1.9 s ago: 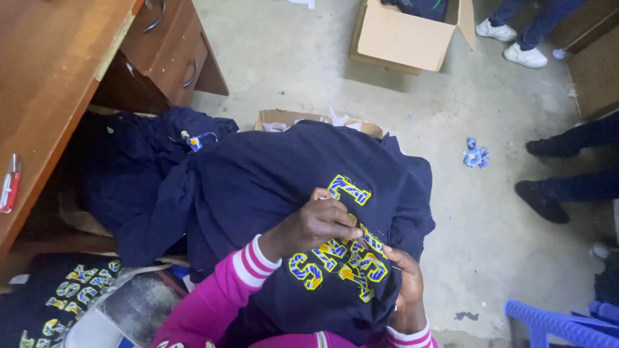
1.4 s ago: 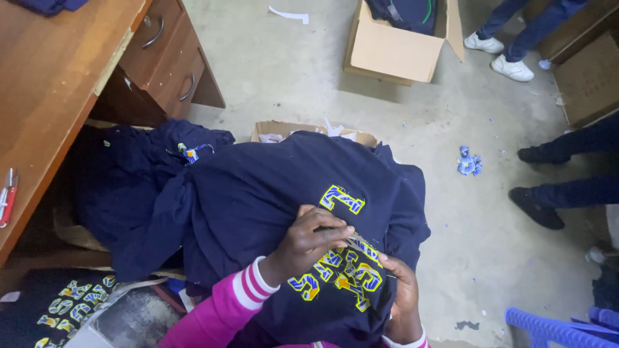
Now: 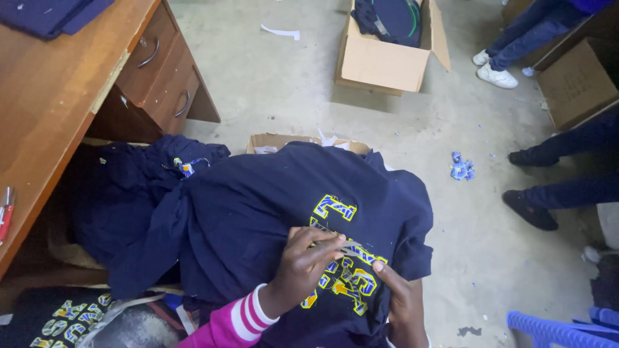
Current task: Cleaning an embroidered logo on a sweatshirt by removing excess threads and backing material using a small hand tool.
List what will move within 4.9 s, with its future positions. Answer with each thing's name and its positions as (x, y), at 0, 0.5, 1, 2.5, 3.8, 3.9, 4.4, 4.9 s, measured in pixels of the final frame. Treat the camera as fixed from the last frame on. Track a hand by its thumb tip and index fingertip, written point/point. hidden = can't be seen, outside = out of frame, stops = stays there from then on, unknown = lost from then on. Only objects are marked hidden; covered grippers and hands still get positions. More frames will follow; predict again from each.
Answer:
small metal thread snips: (346, 246) (348, 248) (346, 246) (353, 260) (343, 265) (343, 263) (342, 263) (331, 239)
left hand: (342, 252)/(344, 238) (343, 255)/(348, 242) (339, 250)/(343, 239) (348, 264)/(352, 253) (340, 275)/(337, 258) (342, 274)/(337, 258) (340, 273)/(339, 256) (325, 243)/(331, 230)
right hand: (374, 260)/(389, 228) (375, 268)/(382, 231) (376, 267)/(384, 232) (375, 272)/(403, 236) (368, 278)/(363, 248) (364, 279)/(365, 242) (369, 280)/(367, 252) (365, 267)/(351, 248)

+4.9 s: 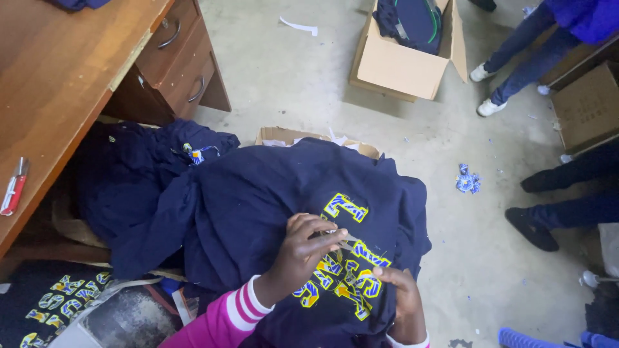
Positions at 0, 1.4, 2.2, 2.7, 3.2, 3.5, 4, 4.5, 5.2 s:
small metal thread snips: (344, 241) (340, 246) (350, 244) (330, 294) (361, 332) (314, 233) (331, 275) (338, 283) (341, 284)
left hand: (337, 244)/(346, 232) (336, 247)/(340, 236) (344, 243)/(354, 237) (324, 296)/(333, 286) (356, 331)/(367, 325) (315, 234)/(323, 221) (327, 280)/(336, 267) (334, 280)/(341, 279) (341, 297)/(338, 278)
right hand: (374, 270)/(359, 250) (387, 259)/(358, 252) (398, 260)/(368, 247) (363, 320)/(360, 281) (364, 274)/(358, 265) (384, 265)/(367, 250) (386, 270)/(365, 256) (386, 274)/(369, 259) (387, 275)/(361, 258)

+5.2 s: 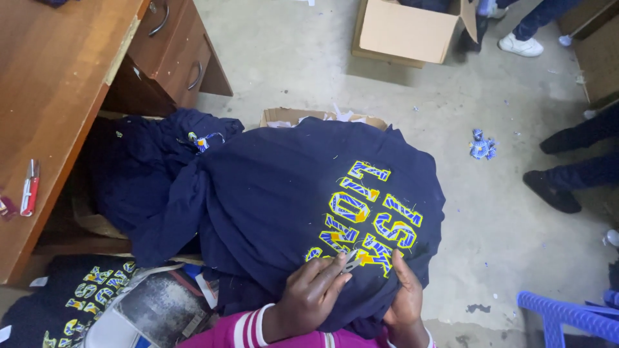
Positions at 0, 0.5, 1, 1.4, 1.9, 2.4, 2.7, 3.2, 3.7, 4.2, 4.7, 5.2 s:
small metal thread snips: (347, 263) (349, 260) (351, 261) (354, 264) (367, 265) (372, 273) (373, 271) (381, 272) (381, 274) (340, 264) (353, 303) (328, 235)
left hand: (348, 275)/(344, 257) (346, 273)/(345, 257) (347, 272)/(347, 257) (347, 276)/(350, 261) (361, 275)/(368, 258) (363, 280)/(371, 270) (362, 278)/(372, 268) (372, 279)/(384, 268) (370, 278)/(383, 267) (336, 271)/(345, 257) (349, 338)/(369, 286) (331, 243)/(327, 208)
right hand: (395, 251)/(368, 236) (394, 253)/(372, 237) (395, 257)/(379, 243) (392, 258)/(378, 240) (396, 272)/(400, 239) (396, 274)/(402, 240) (395, 280)/(408, 242) (395, 285)/(402, 251) (395, 286)/(404, 247) (354, 312)/(353, 271) (403, 251)/(384, 236) (380, 258)/(369, 247)

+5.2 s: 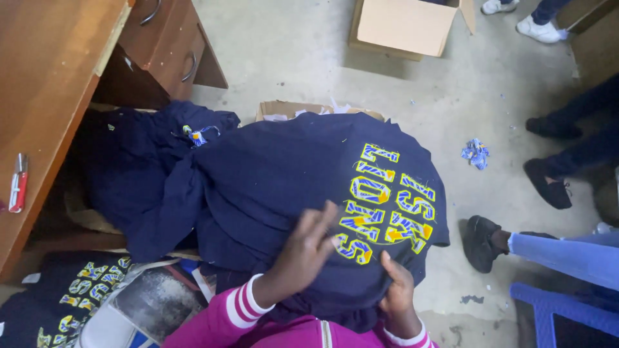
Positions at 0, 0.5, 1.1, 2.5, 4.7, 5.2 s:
small metal thread snips: (333, 230) (355, 245) (359, 255) (343, 243) (333, 224) (325, 223)
left hand: (336, 238)/(332, 203) (350, 258)/(354, 242) (338, 265)/(356, 249) (340, 254)/(343, 233) (329, 234)/(333, 220) (323, 233)/(324, 219)
right hand: (383, 253)/(371, 242) (374, 272)/(370, 260) (366, 283)/(373, 270) (374, 292)/(363, 252) unknown

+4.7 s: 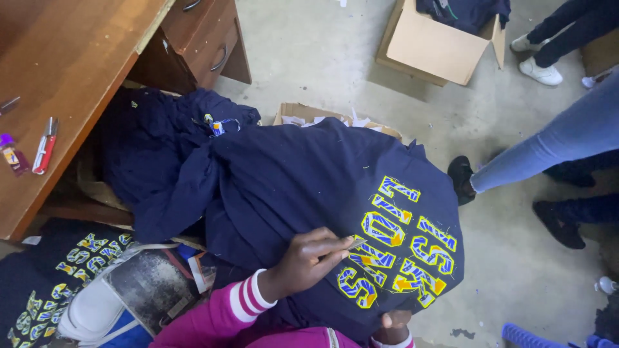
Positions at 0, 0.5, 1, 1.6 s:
small metal thread snips: (352, 244) (343, 241) (344, 241) (380, 301)
left hand: (346, 252)/(352, 239) (340, 250)/(343, 236) (340, 249)/(343, 235) (373, 305)/(383, 295)

